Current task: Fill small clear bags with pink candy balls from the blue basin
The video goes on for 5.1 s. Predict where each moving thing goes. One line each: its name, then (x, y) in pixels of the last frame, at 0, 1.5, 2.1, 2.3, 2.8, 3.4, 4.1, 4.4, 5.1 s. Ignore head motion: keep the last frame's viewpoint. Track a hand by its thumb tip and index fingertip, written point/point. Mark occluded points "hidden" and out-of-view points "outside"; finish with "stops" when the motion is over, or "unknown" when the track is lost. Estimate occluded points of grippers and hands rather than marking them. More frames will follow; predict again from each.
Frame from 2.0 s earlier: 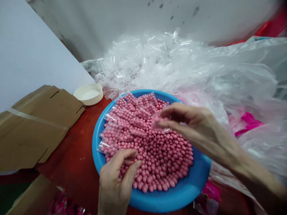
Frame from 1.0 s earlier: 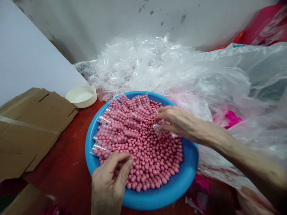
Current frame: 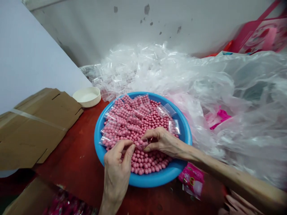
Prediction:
small clear candy bag: (140, 145) (132, 145) (132, 144) (133, 144) (133, 144) (133, 144) (133, 144) (135, 144) (137, 144)
small clear candy bag: (174, 127) (161, 129) (148, 141) (147, 142) (150, 136) (149, 138) (147, 140) (144, 145) (147, 149)
left hand: (133, 145)/(135, 145) (134, 146)/(130, 140) (133, 145)/(134, 138) (133, 146)/(133, 138) (133, 146)/(134, 140) (133, 146)/(133, 138) (133, 146)/(133, 137) (135, 148)/(139, 138) (141, 144)/(143, 145)
right hand: (143, 148)/(142, 149) (166, 132)/(157, 133) (153, 142)/(154, 145) (151, 147)/(159, 146) (151, 148)/(149, 145) (150, 146)/(153, 152) (145, 149)/(149, 149) (144, 152)/(152, 152) (148, 144)/(143, 139)

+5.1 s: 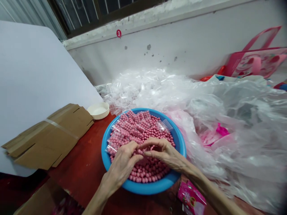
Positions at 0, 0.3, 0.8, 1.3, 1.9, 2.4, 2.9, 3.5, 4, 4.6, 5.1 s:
small clear candy bag: (137, 153) (142, 153) (144, 155) (145, 154) (143, 133) hidden hidden (139, 139) stops
small clear candy bag: (143, 156) (148, 155) (152, 157) (152, 154) (148, 133) (149, 122) (145, 125) stops
small clear candy bag: (167, 125) (167, 125) (167, 125) (167, 125) (167, 125) hidden hidden (157, 153) (150, 161) (144, 158) (140, 156)
left hand: (140, 153)/(141, 155) (143, 157)/(145, 156) (145, 157)/(147, 157) (147, 158)/(149, 154) (143, 138)/(145, 137) (143, 139)/(144, 132) (144, 144)/(148, 131) (143, 151)/(145, 148) (135, 157)/(138, 152) (129, 155)/(138, 151) (126, 155)/(136, 149)
right hand: (144, 152)/(141, 148) (147, 157)/(148, 156) (152, 157)/(153, 160) (152, 157)/(151, 156) (150, 129)/(150, 133) (155, 124)/(152, 127) (157, 136)/(157, 130) (163, 157)/(155, 159) (157, 160)/(147, 159) (147, 164)/(138, 165) (143, 157)/(146, 161)

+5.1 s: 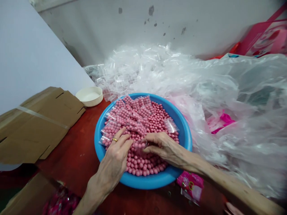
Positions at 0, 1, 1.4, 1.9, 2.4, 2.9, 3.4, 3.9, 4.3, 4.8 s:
small clear candy bag: (139, 147) (138, 143) (138, 146) (137, 153) (134, 150) (132, 145) (131, 145) (132, 143) stops
small clear candy bag: (171, 125) (171, 125) (171, 125) (171, 125) (171, 125) (171, 125) (165, 126) (156, 130) (152, 138) (147, 149)
left hand: (123, 147)/(135, 140) (125, 145)/(133, 140) (134, 152)/(135, 141) (134, 155)/(137, 152) (132, 152)/(134, 147) (130, 145)/(132, 143) (130, 141)/(126, 148) (130, 143)/(126, 138) (130, 144)/(129, 138) (130, 143)/(128, 142)
right hand: (143, 148)/(146, 153) (143, 146)/(147, 152) (139, 150)/(143, 156) (138, 156)/(133, 156) (143, 154)/(140, 145) (147, 142)/(140, 145) (177, 133)/(162, 127) (160, 137)/(161, 137) (161, 154)/(150, 151) (148, 152)/(150, 155)

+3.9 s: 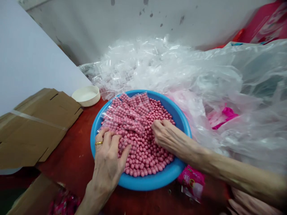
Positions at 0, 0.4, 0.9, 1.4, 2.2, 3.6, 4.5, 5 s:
small clear candy bag: (154, 128) (150, 136) (145, 148) (146, 143) (145, 146) hidden (123, 140) (123, 140)
left hand: (127, 143)/(122, 138) (127, 144)/(125, 138) (126, 143)/(125, 142) (124, 143)/(123, 148) (132, 149)/(126, 142) (135, 134)/(139, 125) (144, 139)/(140, 128) unknown
right hand: (159, 135)/(159, 134) (159, 153)/(148, 150) (146, 151)/(148, 154) (145, 153)/(143, 150) (145, 152)/(143, 143) (143, 137)/(142, 141) (185, 156)/(181, 162) unknown

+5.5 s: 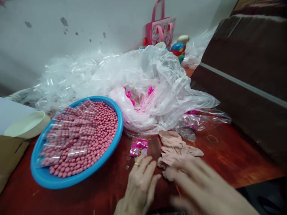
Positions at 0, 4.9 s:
large translucent plastic sack: (152, 96) (158, 105)
left hand: (157, 172)/(159, 162) (132, 133)/(132, 130)
right hand: (180, 174)/(169, 166) (131, 91)/(132, 92)

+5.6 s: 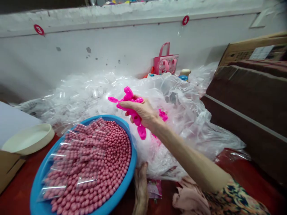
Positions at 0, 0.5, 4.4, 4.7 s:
bunch of magenta plastic pieces: (131, 109) (115, 143) (110, 162) (110, 162)
large translucent plastic sack: (173, 128) (166, 125) (165, 133) (165, 133)
left hand: (144, 162)/(142, 158) (144, 161)/(147, 160) (150, 167)/(138, 154) outside
right hand: (121, 103)/(124, 102) (109, 128)/(114, 126) (110, 148)/(109, 140) (120, 141)/(115, 139)

